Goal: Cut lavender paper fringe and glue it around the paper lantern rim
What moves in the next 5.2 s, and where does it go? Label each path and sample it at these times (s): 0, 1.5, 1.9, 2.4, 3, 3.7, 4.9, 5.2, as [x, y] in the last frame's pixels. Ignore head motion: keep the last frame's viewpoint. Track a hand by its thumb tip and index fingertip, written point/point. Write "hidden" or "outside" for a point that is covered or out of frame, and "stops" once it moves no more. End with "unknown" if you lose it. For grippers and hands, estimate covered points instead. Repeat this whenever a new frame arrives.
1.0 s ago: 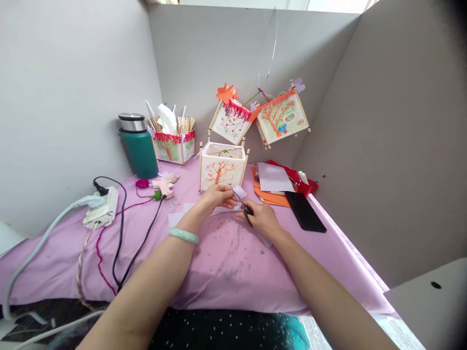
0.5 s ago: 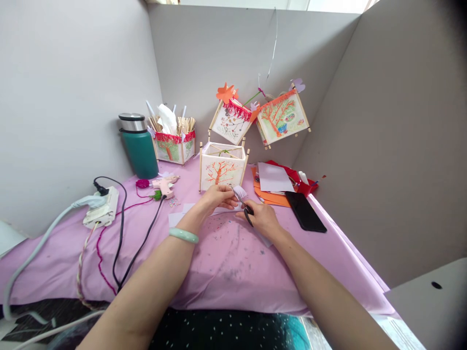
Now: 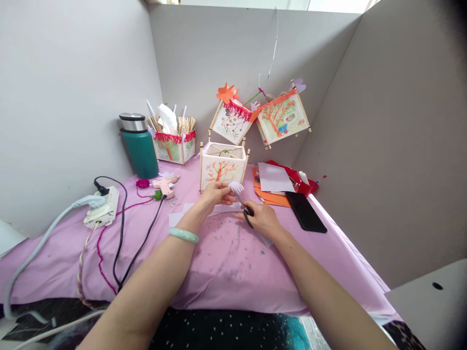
black-handled scissors: [246, 209] [246, 209] [246, 209] [246, 210] [246, 210] [247, 210] [265, 211] [265, 211]
left hand: [233, 189]/[232, 190] [235, 186]/[233, 190] [235, 186]/[232, 190] [234, 187]/[233, 191] [234, 187]/[232, 190] [229, 186]/[227, 187] [224, 182]/[228, 181] [225, 182]/[226, 183]
right hand: [237, 215]/[241, 209] [237, 214]/[242, 211] [237, 214]/[242, 210] [237, 214]/[243, 211] [237, 214]/[243, 210] [239, 216]/[243, 211] [264, 208]/[270, 196] [262, 207]/[272, 202]

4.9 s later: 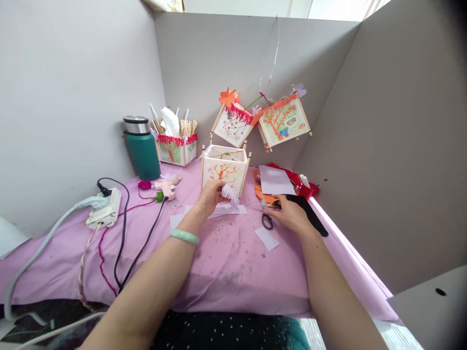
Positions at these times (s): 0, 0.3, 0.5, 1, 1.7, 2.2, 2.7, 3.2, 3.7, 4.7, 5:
black-handled scissors: [266, 214] [266, 214] [267, 212] [282, 210] stops
lavender paper fringe strip: [229, 193] [229, 194] [230, 194] [241, 202] [245, 212] [244, 208] [242, 206] [241, 207] [237, 209] [246, 199] [238, 213]
left hand: [226, 185]/[229, 183] [226, 185]/[227, 185] [227, 184]/[229, 185] [241, 192]/[237, 195] [240, 206]/[236, 207] [241, 209]/[236, 211] [231, 201]/[230, 205] [228, 210]/[234, 205] [233, 204]/[235, 204] [230, 204]/[233, 205] [212, 210]/[216, 209]
right hand: [265, 211]/[271, 199] [263, 210]/[272, 205] [261, 209]/[271, 206] [237, 216]/[238, 197] [250, 199]/[249, 196] [253, 199]/[253, 198] [260, 200]/[258, 200] [256, 203]/[253, 203] [236, 216]/[234, 212] [254, 199]/[252, 198] [263, 207]/[253, 206]

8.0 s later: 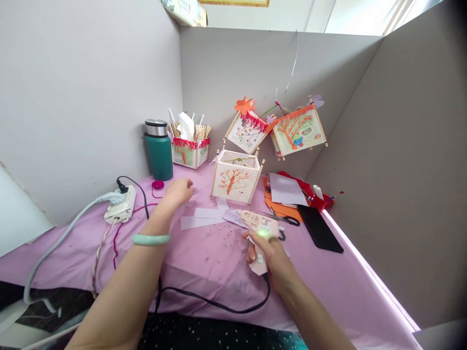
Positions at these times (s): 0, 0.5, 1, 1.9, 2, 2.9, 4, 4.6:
lavender paper fringe strip: [234, 218] [228, 216] [225, 216] [221, 217] [221, 217] [221, 216] [223, 216] [238, 220]
pink hot glue gun: [259, 234] [250, 223] [245, 223] [241, 222] [241, 222] [242, 222] [244, 222] [275, 236]
lavender paper flower: [213, 200] [187, 197] stops
left hand: [192, 190]/[193, 188] [220, 211]/[221, 214] [224, 216]/[226, 212] stops
right hand: [249, 229]/[243, 236] [240, 216]/[240, 230] [235, 218]/[236, 232] [233, 217]/[232, 228] [233, 218]/[232, 228] [233, 217]/[233, 232] [234, 219]/[237, 234] [264, 228]/[266, 248]

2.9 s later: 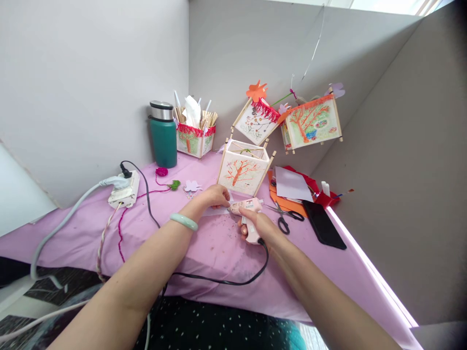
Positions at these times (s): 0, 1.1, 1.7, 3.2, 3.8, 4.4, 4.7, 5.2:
lavender paper fringe strip: [231, 207] [232, 207] [248, 212] [253, 215] [253, 214] [262, 216] [265, 217] [265, 209]
pink hot glue gun: [249, 214] [251, 214] [284, 230] [301, 241] [305, 238] [292, 245] [290, 250] [290, 253]
left hand: [228, 206]/[230, 202] [228, 206]/[229, 202] [227, 207]/[228, 201] [227, 206]/[228, 201] [226, 206]/[229, 202] [240, 213]/[242, 208] [241, 213]/[243, 212] [244, 205]/[244, 207]
right hand: [239, 209]/[239, 224] [241, 210]/[243, 225] [271, 222]/[272, 240] [285, 231]/[286, 252] [289, 237]/[297, 257] [281, 251]/[297, 247] [283, 238]/[292, 240] [267, 215]/[268, 209]

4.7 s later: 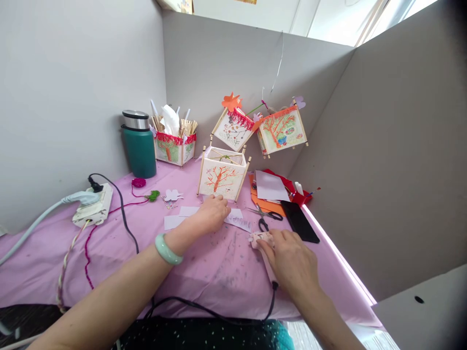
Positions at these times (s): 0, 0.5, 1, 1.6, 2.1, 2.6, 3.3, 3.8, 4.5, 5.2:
lavender paper fringe strip: [237, 222] [235, 215] [240, 199] [242, 185] [241, 195] [232, 183] [223, 169] stops
left hand: [223, 219]/[224, 218] [225, 211]/[225, 213] [224, 198]/[224, 199] [221, 204]/[218, 183] [232, 205]/[237, 203] [218, 177]/[214, 178] [210, 160]/[205, 164] stops
right hand: [261, 240]/[270, 241] [246, 219]/[247, 213] [249, 206]/[250, 200] [250, 187]/[253, 189] [258, 197]/[259, 195] [248, 187]/[251, 188] [240, 168]/[241, 171] [241, 166]/[242, 171] stops

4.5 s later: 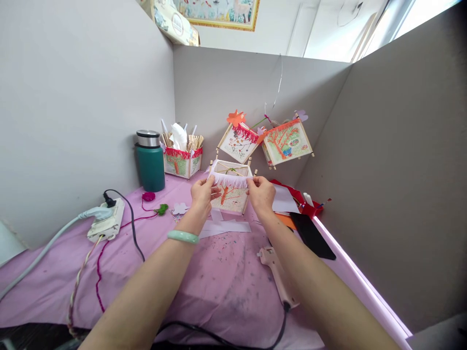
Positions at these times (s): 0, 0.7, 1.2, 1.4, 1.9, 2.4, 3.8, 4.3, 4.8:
left hand: [215, 175]/[212, 180] [216, 172]/[214, 178] [215, 172]/[212, 178] [215, 172]/[213, 179] [222, 168]/[220, 171] [247, 178]/[249, 181] [247, 177]/[249, 175] [247, 179]/[250, 179] [231, 159]/[235, 155]
right hand: [249, 178]/[248, 181] [250, 179]/[249, 181] [249, 180]/[254, 178] [249, 182]/[260, 169] [249, 180]/[264, 166] [250, 181]/[261, 167] [257, 177]/[265, 169] [255, 177]/[257, 167] [256, 174]/[256, 168]

